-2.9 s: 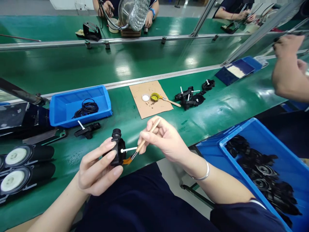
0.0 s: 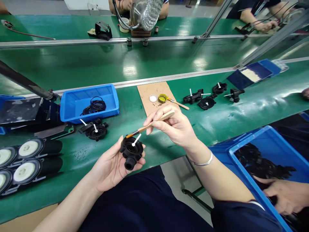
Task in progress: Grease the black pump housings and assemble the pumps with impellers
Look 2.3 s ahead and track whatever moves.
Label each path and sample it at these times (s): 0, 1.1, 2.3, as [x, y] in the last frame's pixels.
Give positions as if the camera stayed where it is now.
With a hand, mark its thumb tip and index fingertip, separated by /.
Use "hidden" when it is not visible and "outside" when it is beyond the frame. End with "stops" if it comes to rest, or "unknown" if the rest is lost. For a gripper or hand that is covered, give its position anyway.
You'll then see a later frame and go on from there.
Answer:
wooden-handled grease brush: [151, 124] [155, 127] [158, 135]
black pump housing with white shaft: [132, 151] [135, 151] [137, 159]
left hand: [125, 138]/[144, 147] [128, 139]/[145, 145] [132, 154]/[133, 139]
right hand: [154, 125]/[156, 120] [156, 131]/[156, 125] [154, 138]/[164, 137]

